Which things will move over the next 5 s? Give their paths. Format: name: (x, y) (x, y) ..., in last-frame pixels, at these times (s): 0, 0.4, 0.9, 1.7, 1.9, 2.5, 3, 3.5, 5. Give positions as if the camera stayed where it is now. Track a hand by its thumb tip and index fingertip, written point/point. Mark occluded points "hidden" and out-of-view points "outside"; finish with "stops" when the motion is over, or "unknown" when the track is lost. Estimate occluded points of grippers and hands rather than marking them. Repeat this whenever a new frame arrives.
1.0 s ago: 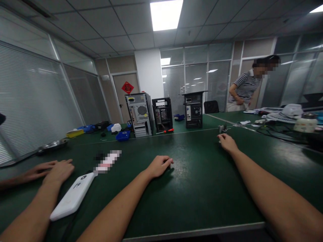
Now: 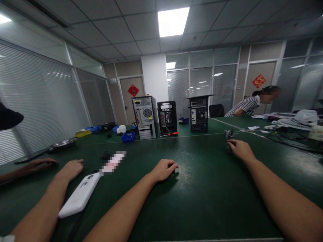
right hand: (229, 144)/(228, 142) (229, 144)/(228, 143) (227, 144)/(228, 144) (228, 146)/(231, 146) (229, 145)/(230, 146) (208, 150)/(203, 144) (181, 170)/(174, 165) (180, 168)/(172, 157) (193, 153)/(192, 154)

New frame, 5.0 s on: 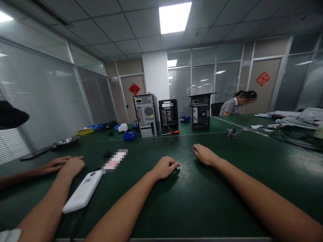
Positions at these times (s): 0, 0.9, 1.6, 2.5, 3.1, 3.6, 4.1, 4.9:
right hand: (195, 151)/(194, 152) (224, 141)/(222, 141) (227, 141)/(225, 139) (225, 144)/(225, 142) (224, 144)/(223, 143) (224, 144)/(224, 143) (225, 144)/(225, 143) (222, 145)/(222, 144)

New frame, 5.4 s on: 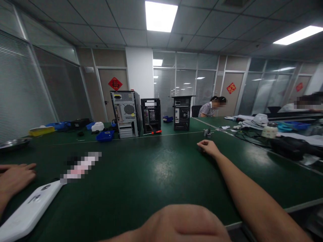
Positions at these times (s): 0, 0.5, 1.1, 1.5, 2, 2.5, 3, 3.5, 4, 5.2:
right hand: (197, 144)/(199, 145) (193, 149)/(191, 146) (155, 173)/(153, 162) (157, 170)/(153, 162) (156, 171)/(154, 166) (167, 153)/(168, 154) (201, 143)/(200, 146) (205, 136)/(205, 135) (204, 143)/(204, 143) (204, 148)/(202, 144)

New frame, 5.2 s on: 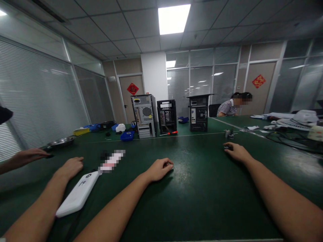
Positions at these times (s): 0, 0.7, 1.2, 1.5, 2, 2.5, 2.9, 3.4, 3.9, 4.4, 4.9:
right hand: (226, 150)/(224, 145) (180, 166)/(173, 160) (181, 161)/(174, 153) (180, 166)/(175, 160) (180, 158)/(180, 159) (221, 143)/(220, 145) (223, 140)/(222, 141) (229, 142)/(231, 143) (229, 146)/(233, 148) (228, 146)/(233, 148) (228, 147)/(229, 148)

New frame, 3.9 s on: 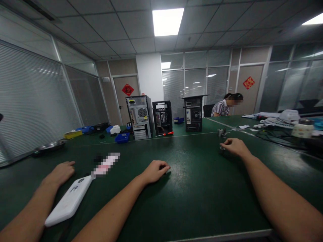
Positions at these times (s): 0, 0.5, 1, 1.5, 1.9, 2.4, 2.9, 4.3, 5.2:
right hand: (221, 145)/(225, 146) (220, 145)/(225, 147) (221, 146)/(222, 147) (216, 147)/(214, 146) (189, 151)/(186, 149) (171, 173)/(168, 166) (177, 154)/(175, 153) (211, 144)/(211, 146) (223, 142)/(223, 141)

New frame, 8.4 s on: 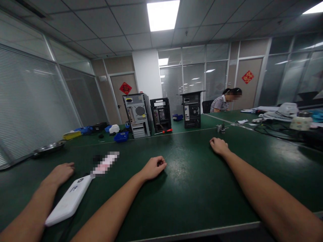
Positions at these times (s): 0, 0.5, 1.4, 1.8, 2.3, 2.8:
right hand: (211, 142)/(211, 143) (193, 146)/(192, 146) (168, 163)/(166, 162) (170, 168)/(164, 158) (181, 150)/(177, 143) (169, 162)/(168, 160)

